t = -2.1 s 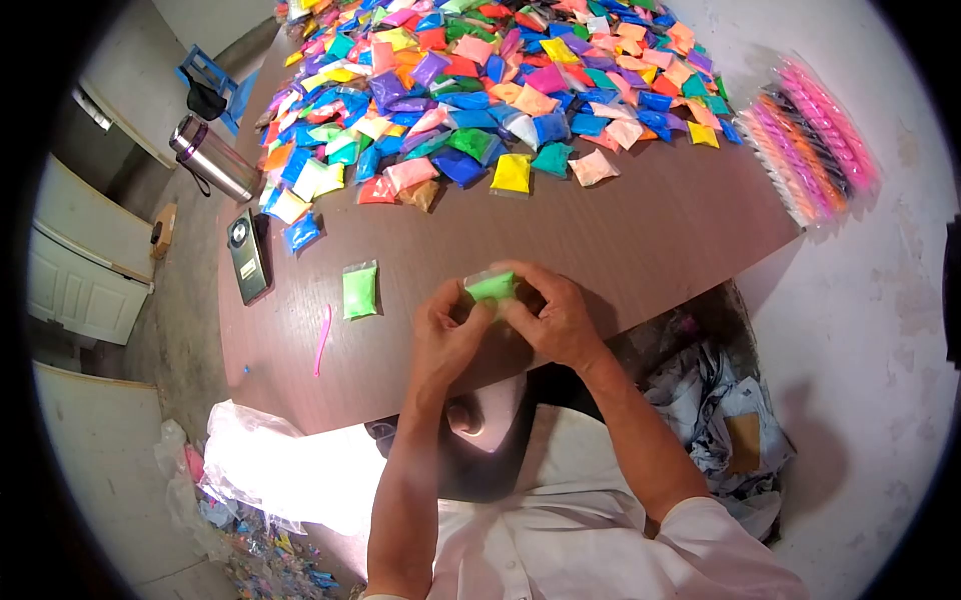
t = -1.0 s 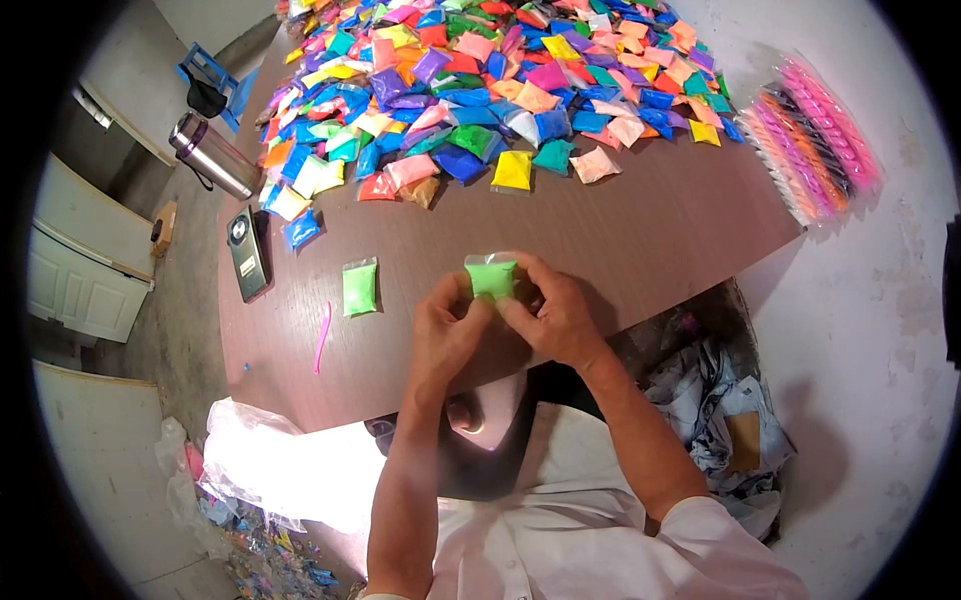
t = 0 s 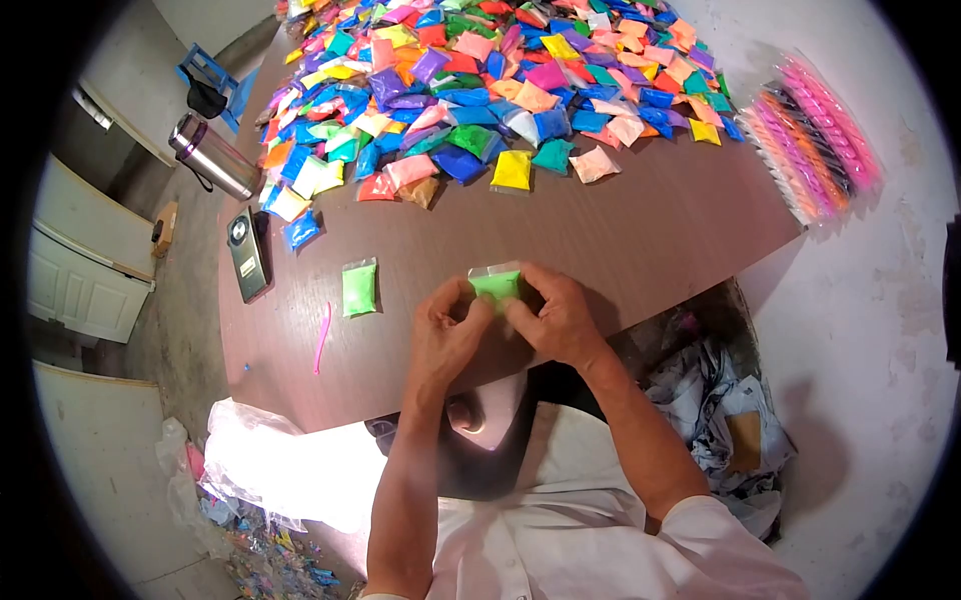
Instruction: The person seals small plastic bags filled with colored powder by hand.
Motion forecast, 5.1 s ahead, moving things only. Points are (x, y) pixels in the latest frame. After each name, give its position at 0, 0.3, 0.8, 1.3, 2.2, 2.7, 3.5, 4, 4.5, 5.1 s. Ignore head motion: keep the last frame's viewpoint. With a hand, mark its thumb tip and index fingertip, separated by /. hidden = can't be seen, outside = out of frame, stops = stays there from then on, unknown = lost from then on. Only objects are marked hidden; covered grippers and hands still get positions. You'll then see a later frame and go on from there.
bright green powder bag: (495, 283) (500, 286) (498, 293) (501, 297) (490, 302) (496, 301) (495, 329) (497, 335) stops
thin pink plastic tool: (321, 337) (321, 337) (321, 337) (321, 337) (321, 340) (355, 380) (376, 380) (399, 380) (461, 325) (487, 314)
left hand: (484, 301)/(484, 295) (486, 303)/(486, 298) (483, 295)/(485, 292) (480, 293)/(481, 287) (326, 356)/(315, 345) (376, 419)/(362, 403) (380, 403)/(378, 384) (393, 389)/(388, 380) (452, 331)/(447, 334) (474, 319)/(467, 323)
right hand: (508, 301)/(508, 279) (510, 297)/(509, 284) (509, 294)/(506, 280) (504, 291)/(502, 275) (497, 298)/(500, 274) (509, 336)/(511, 308) (512, 363)/(503, 336) (510, 367)/(508, 342) stops

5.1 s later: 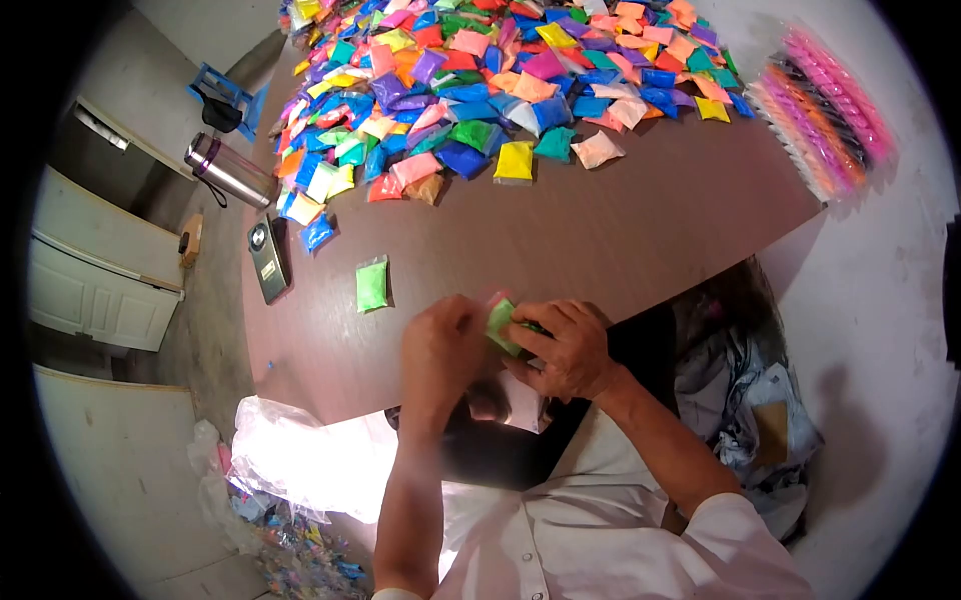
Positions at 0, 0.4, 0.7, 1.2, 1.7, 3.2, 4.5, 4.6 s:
bright green powder bag: (505, 325) (501, 323) (500, 323) (502, 323) (523, 322) stops
thin pink plastic tool: (493, 304) (483, 305) (465, 319) (456, 331) (507, 336) hidden (475, 335) (476, 341)
left hand: (478, 309)/(472, 314) (469, 314)/(464, 316) (455, 325)/(448, 328) (449, 339)/(443, 344) (494, 348)/(489, 349) (496, 317)/(490, 319) (468, 341)/(463, 344) (470, 349)/(465, 353)
right hand: (515, 355)/(513, 334) (516, 357)/(511, 333) (513, 355)/(510, 333) (513, 351)/(513, 330) (545, 324)/(545, 309) (540, 327)/(539, 323) (539, 330)/(534, 312) (538, 329)/(535, 306)

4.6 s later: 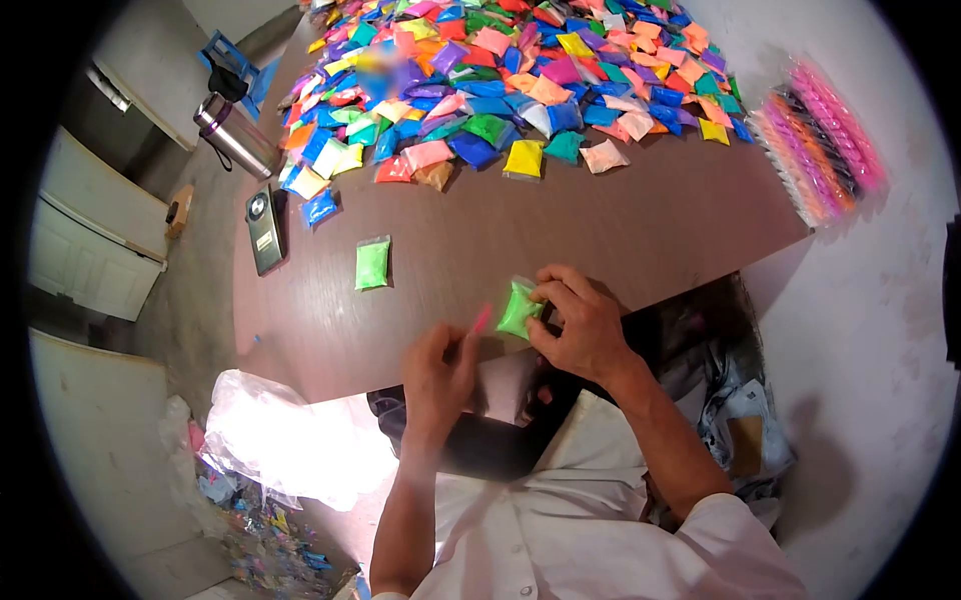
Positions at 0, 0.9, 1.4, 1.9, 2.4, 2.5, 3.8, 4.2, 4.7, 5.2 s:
bright green powder bag: (521, 309) (536, 357) (546, 369) (551, 363) (537, 360) (538, 362) (532, 368) (509, 308) (500, 304) (497, 302)
thin pink plastic tool: (478, 325) (530, 359) (521, 358) (513, 364) (523, 368) (523, 368) (446, 351) (316, 319) stops
left hand: (470, 334)/(464, 337) (523, 370)/(521, 367) (516, 373)/(515, 375) (506, 377)/(503, 378) (512, 381)/(508, 384) (519, 385)/(517, 386) (442, 365)/(441, 367) (313, 328)/(311, 328) stops
right hand: (538, 318)/(538, 296) (539, 368)/(545, 339) (549, 377)/(555, 363) (549, 370)/(555, 354) (543, 365)/(539, 352) (544, 368)/(540, 354) (554, 361)/(543, 360) (516, 310)/(520, 280) (491, 362)/(505, 307) (509, 342)/(519, 291)

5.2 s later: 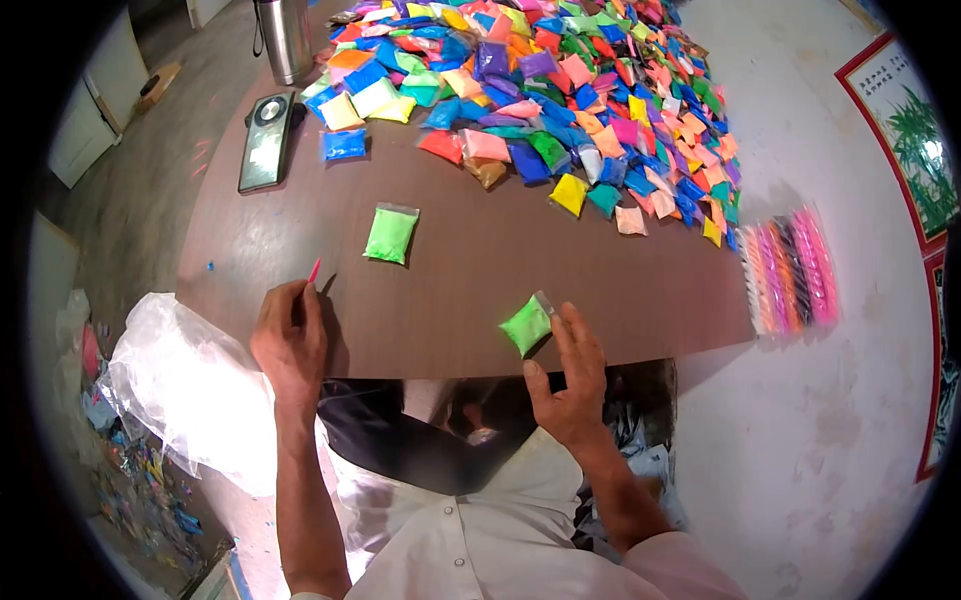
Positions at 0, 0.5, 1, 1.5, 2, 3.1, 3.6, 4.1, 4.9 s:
bright green powder bag: (527, 324) (522, 323) (512, 313) (331, 227) (342, 231) (353, 230) stops
thin pink plastic tool: (312, 276) (309, 275) (305, 275) (298, 274) (296, 272) (299, 276) (303, 277) (310, 279) (439, 356)
pale green powder bag: (374, 96) (374, 96) (374, 96) (374, 96) (374, 96) hidden (497, 254) (554, 359) (520, 399)
left hand: (308, 289)/(304, 286) (306, 288)/(303, 287) (299, 288)/(295, 285) (296, 291)/(291, 287) (293, 291)/(289, 289) (296, 295)/(291, 292) (301, 293)/(298, 291) (306, 289)/(302, 286) (529, 413)/(530, 418)
right hand: (527, 365)/(555, 320) (516, 363)/(534, 323) (508, 342)/(515, 314) (339, 254)/(330, 224) (348, 256)/(337, 227) (381, 100)/(371, 81) (497, 246)/(486, 234) (593, 349)/(571, 337) (555, 385)/(536, 404)

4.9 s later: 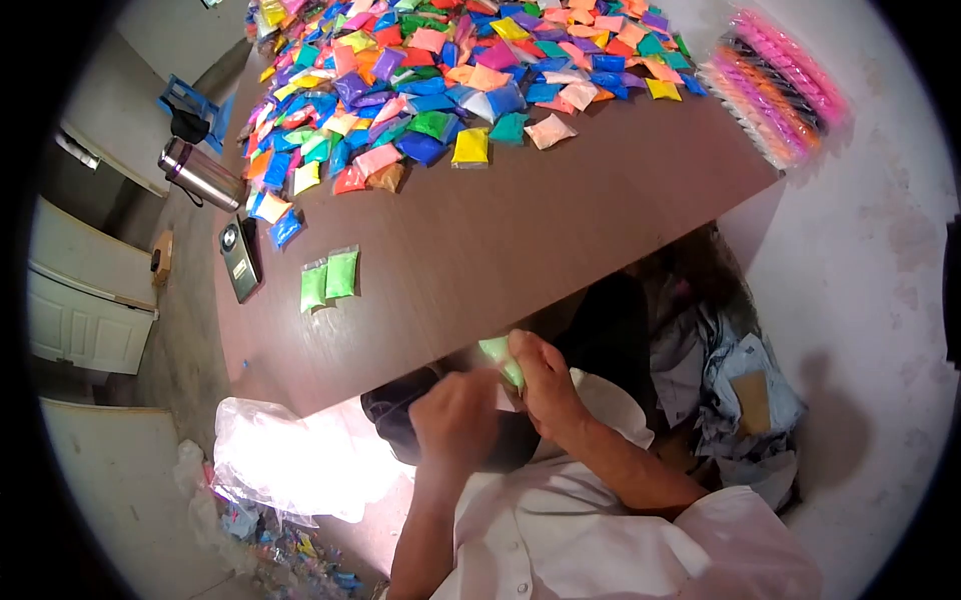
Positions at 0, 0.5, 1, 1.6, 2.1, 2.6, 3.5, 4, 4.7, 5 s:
thin pink plastic tool: (391, 351) (480, 359) (468, 363) (455, 368) (477, 374) (460, 378) (487, 393) (445, 377) (462, 385) (480, 397)
pale green powder bag: (502, 358) (505, 368) (492, 364) (494, 384) (494, 370) (496, 378) (492, 390) (495, 398) (493, 406) (504, 395)
left hand: (480, 373)/(480, 377) (471, 372)/(471, 378) (477, 392)/(478, 397) (451, 387)/(455, 389) (468, 383)/(465, 389) (449, 384)/(450, 388) (475, 402)/(472, 406) (442, 388)/(442, 392) (453, 391)/(456, 397) (471, 405)/(476, 410)
right hand: (515, 333)/(505, 359) (518, 336)/(507, 363) (513, 358)/(493, 357) (506, 380)/(497, 355) (500, 387)/(494, 375) (504, 393)/(497, 375) (493, 403)/(487, 379) (504, 402)/(490, 379) (499, 411)/(489, 386) (496, 410)/(496, 378)

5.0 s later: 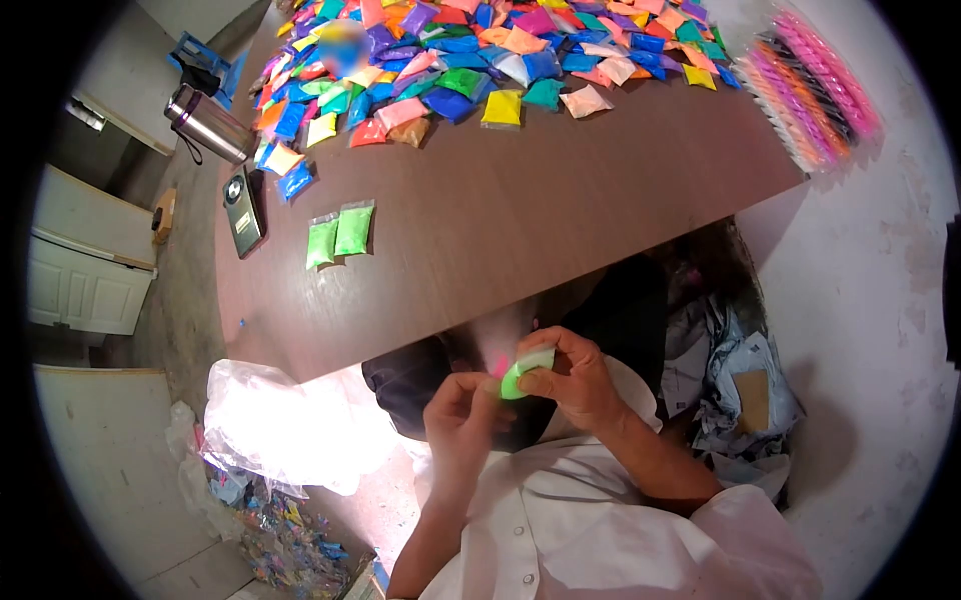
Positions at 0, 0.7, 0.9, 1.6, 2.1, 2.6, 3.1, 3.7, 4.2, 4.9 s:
thin pink plastic tool: (500, 371) (502, 373) (502, 374) (487, 365) (476, 360) (429, 335) (296, 320) (293, 334) stops
pale green powder bag: (524, 371) (508, 358) (504, 363) (513, 375) (521, 372) (520, 366) (499, 324) (456, 275) (460, 268) (457, 250)
left hand: (488, 379)/(492, 385) (504, 389)/(500, 386) (492, 385)/(485, 385) (480, 366)/(478, 369) (469, 372)/(467, 372) (422, 350)/(421, 354) (294, 322)/(280, 310) (431, 248)/(436, 262) (447, 248)/(448, 254) (452, 252)/(449, 263)
right hand: (515, 386)/(517, 351) (514, 373)/(494, 344) (512, 370)/(494, 347) (516, 379)/(514, 373) (526, 375)/(515, 363) (524, 373)/(515, 359) (509, 304)/(497, 307) (453, 246)/(453, 242) (458, 237)/(457, 235) (464, 234)/(462, 230)

